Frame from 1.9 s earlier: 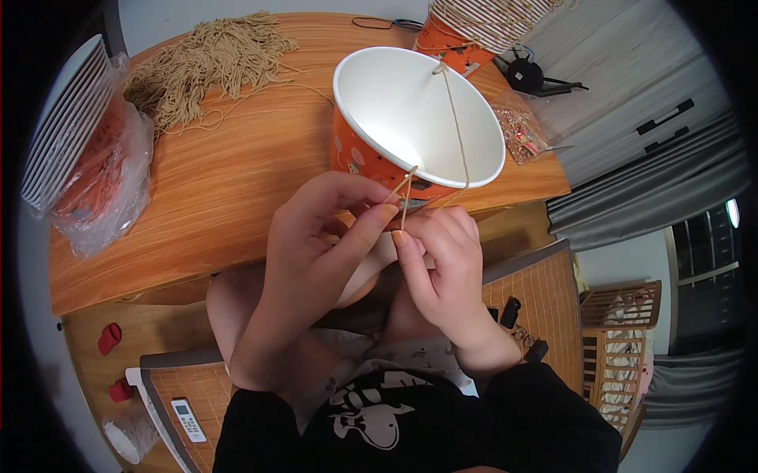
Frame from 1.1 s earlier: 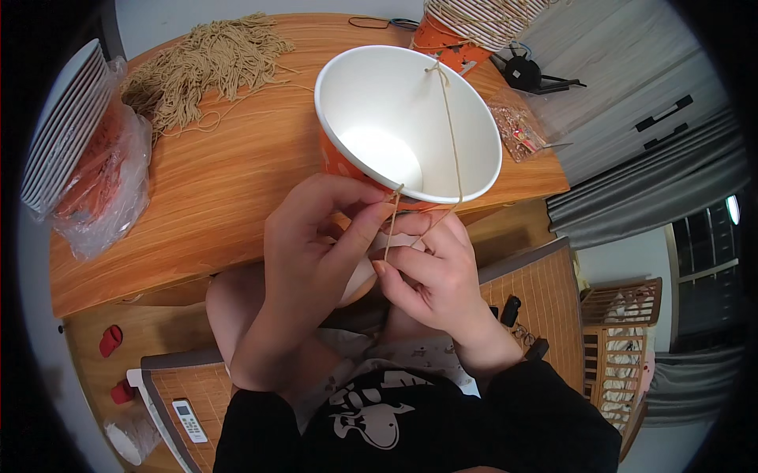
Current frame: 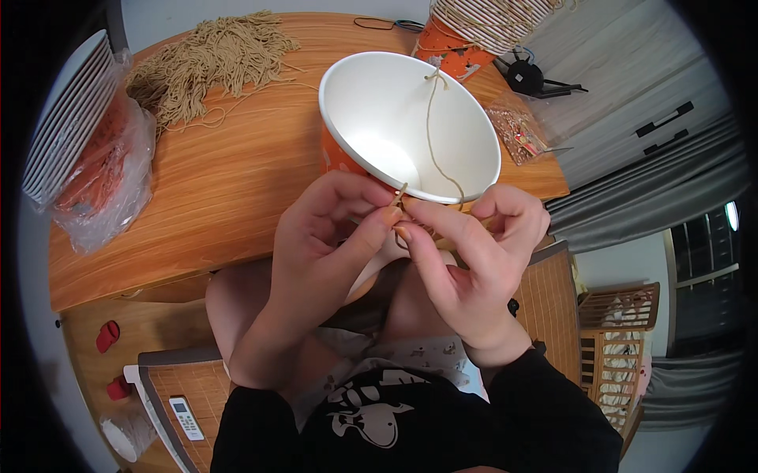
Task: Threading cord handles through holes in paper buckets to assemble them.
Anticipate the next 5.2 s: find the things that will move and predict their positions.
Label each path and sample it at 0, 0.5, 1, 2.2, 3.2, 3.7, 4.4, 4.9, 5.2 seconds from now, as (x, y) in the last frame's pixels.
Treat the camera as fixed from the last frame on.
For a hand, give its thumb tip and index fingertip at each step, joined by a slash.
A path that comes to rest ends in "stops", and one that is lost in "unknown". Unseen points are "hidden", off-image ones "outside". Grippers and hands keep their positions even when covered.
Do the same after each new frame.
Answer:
tan cord handle: (437, 166) (439, 163) (437, 163) (439, 165) (417, 154) (423, 145) (413, 158) stops
left hand: (385, 218)/(383, 198) (409, 242)/(405, 201) (381, 219)/(397, 203) (393, 215)/(402, 205) (385, 209)/(377, 197) (380, 210)/(373, 199) (380, 208)/(377, 199) (385, 210)/(377, 195) (379, 209)/(379, 193)
right hand: (413, 233)/(421, 208) (412, 233)/(414, 218) (414, 232)/(418, 222) (407, 235)/(410, 222) (419, 210)/(418, 194) (414, 194)/(407, 182) (407, 208)/(421, 192) (411, 213)/(439, 186) (411, 211)/(440, 199)

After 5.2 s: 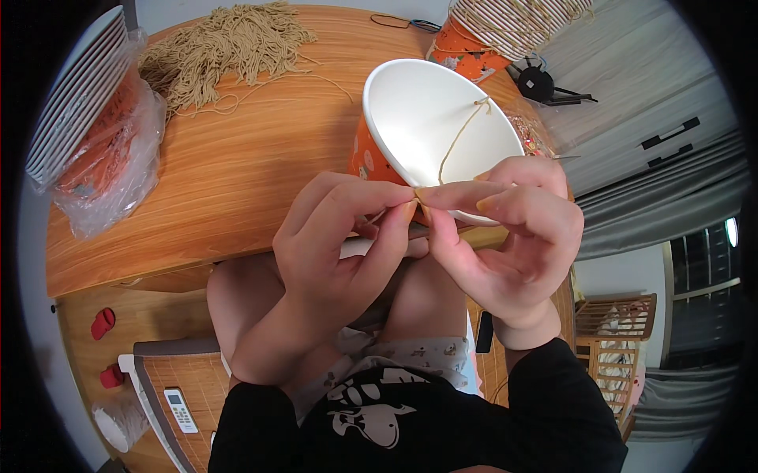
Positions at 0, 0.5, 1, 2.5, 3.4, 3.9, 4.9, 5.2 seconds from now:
orange paper bucket with white interior: (435, 142) (435, 142) (434, 144) (426, 140) (405, 128) (401, 128) (391, 127) (394, 121)
tan cord handle: (443, 162) (442, 164) (440, 164) (438, 180) (442, 165) (443, 164) (448, 168) (451, 163)
left hand: (400, 207)/(403, 191) (401, 215)/(399, 203) (392, 215)/(390, 202) (409, 203)/(410, 178) (416, 207)/(428, 200) (415, 208)/(438, 197) (426, 222)/(443, 208) (420, 214)/(431, 201)
right hand: (432, 211)/(468, 201) (429, 214)/(469, 203) (427, 216)/(454, 216) (456, 186)/(524, 179) (473, 209)/(545, 182) (462, 211)/(528, 201) (450, 242)/(509, 234) (444, 249)/(499, 224)

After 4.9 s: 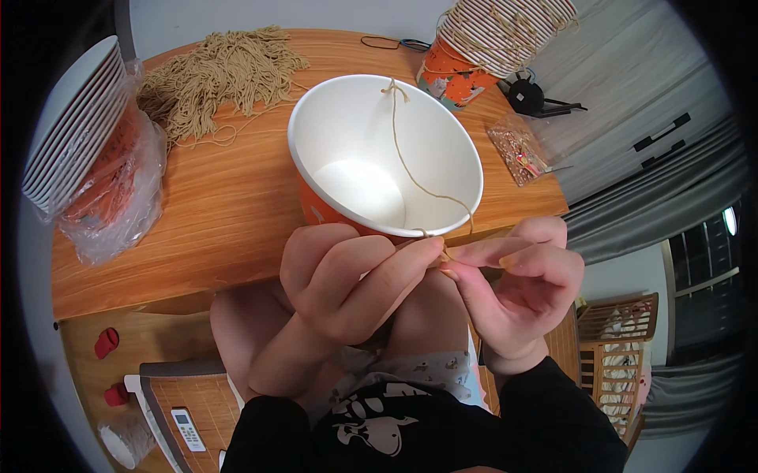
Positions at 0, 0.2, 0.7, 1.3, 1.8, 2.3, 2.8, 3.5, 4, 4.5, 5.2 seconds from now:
orange paper bucket with white interior: (383, 160) (386, 153) (382, 170) (359, 172) (405, 154) outside outside outside outside outside hidden
tan cord handle: (438, 196) (442, 191) (424, 118) (367, 108) (428, 92) outside outside hidden hidden hidden hidden
orange paper bucket with white interior: (69, 98) (69, 98) (69, 98) (69, 98) (69, 98) (69, 98) (69, 98) (69, 98) (67, 104) hidden (335, 195)
tan cord handle: (303, 103) (303, 103) (303, 103) (303, 103) (303, 103) (303, 103) (303, 103) (282, 118) (396, 55) (559, 241) (466, 352)
left hand: (419, 250)/(433, 239) (413, 242)/(422, 231) (391, 272)/(413, 261) (375, 270)/(400, 262) (280, 337)/(279, 327) (278, 345)/(270, 326) (271, 347)/(272, 338) unknown
right hand: (442, 268)/(496, 260) (437, 275)/(486, 250) (468, 182)/(462, 158) (416, 189)/(413, 162) (497, 187)/(497, 173) outside (372, 58)/(373, 48) (314, 107)/(317, 106) (393, 41)/(379, 33) (595, 240)/(601, 221) (443, 334)/(451, 330)

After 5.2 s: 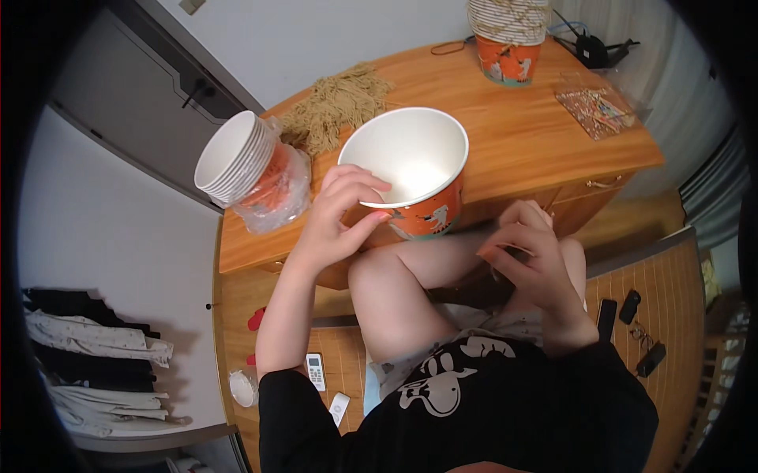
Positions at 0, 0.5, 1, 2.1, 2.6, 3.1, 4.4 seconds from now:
tan cord handle: (494, 266) (450, 279) (442, 273) (409, 225) (411, 222) (404, 219) (417, 247)
left hand: (384, 215)/(378, 204) (451, 293)/(441, 265) (438, 272)/(437, 265) (402, 231)/(408, 238) (407, 227)/(412, 233) (405, 235)/(404, 227) (413, 241)/(413, 225)
right hand: (484, 256)/(493, 254) (441, 284)/(455, 277) (445, 279)/(446, 260) (446, 196)/(442, 184) (418, 208)/(420, 206) (425, 211)/(419, 206) (418, 277)/(420, 266)

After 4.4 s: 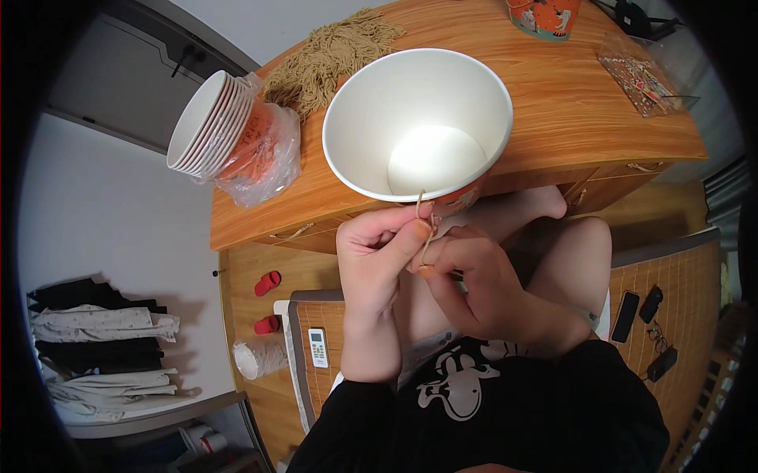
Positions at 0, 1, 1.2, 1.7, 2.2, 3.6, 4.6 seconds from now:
orange paper bucket with white interior: (418, 128) (418, 128) (423, 124) (437, 118) (434, 116) (430, 123) (431, 122)
tan cord handle: (425, 233) (435, 227) (435, 225) (438, 206) (419, 204) (388, 236) (388, 232)
left hand: (419, 227)/(420, 206) (435, 241)/(429, 204) (425, 227)/(427, 198) (432, 221)/(438, 200) (422, 203)/(426, 195) (410, 216)/(401, 208) (408, 212)/(395, 198)
right hand: (425, 275)/(427, 264) (445, 232)/(449, 225) (447, 228)/(452, 218) (450, 224)/(453, 218) (449, 213)/(445, 207) (424, 215)/(428, 189) (429, 208)/(425, 204)

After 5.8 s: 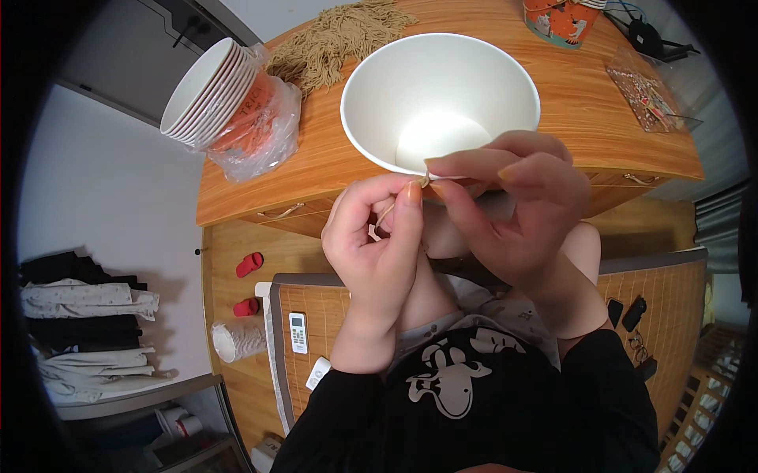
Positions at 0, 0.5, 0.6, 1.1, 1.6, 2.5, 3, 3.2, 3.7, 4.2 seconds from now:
tan cord handle: (397, 202) (399, 205) (399, 207) (426, 183) (434, 200) (436, 186) (436, 193) (436, 192) (442, 203) (444, 206)
left hand: (407, 188)/(405, 181) (408, 193)/(405, 181) (409, 192)/(405, 179) (415, 185)/(408, 181) (425, 194)/(422, 184) (421, 187)/(417, 179) (422, 187)/(415, 182) (418, 187)/(416, 180) stops
right hand: (451, 179)/(480, 164) (451, 182)/(483, 160) (454, 184)/(478, 163) (453, 177)/(493, 183) (456, 181)/(499, 189) (456, 180)/(504, 186) (457, 181)/(491, 183) (455, 179)/(499, 181) (455, 183)/(511, 174) (457, 179)/(490, 189)

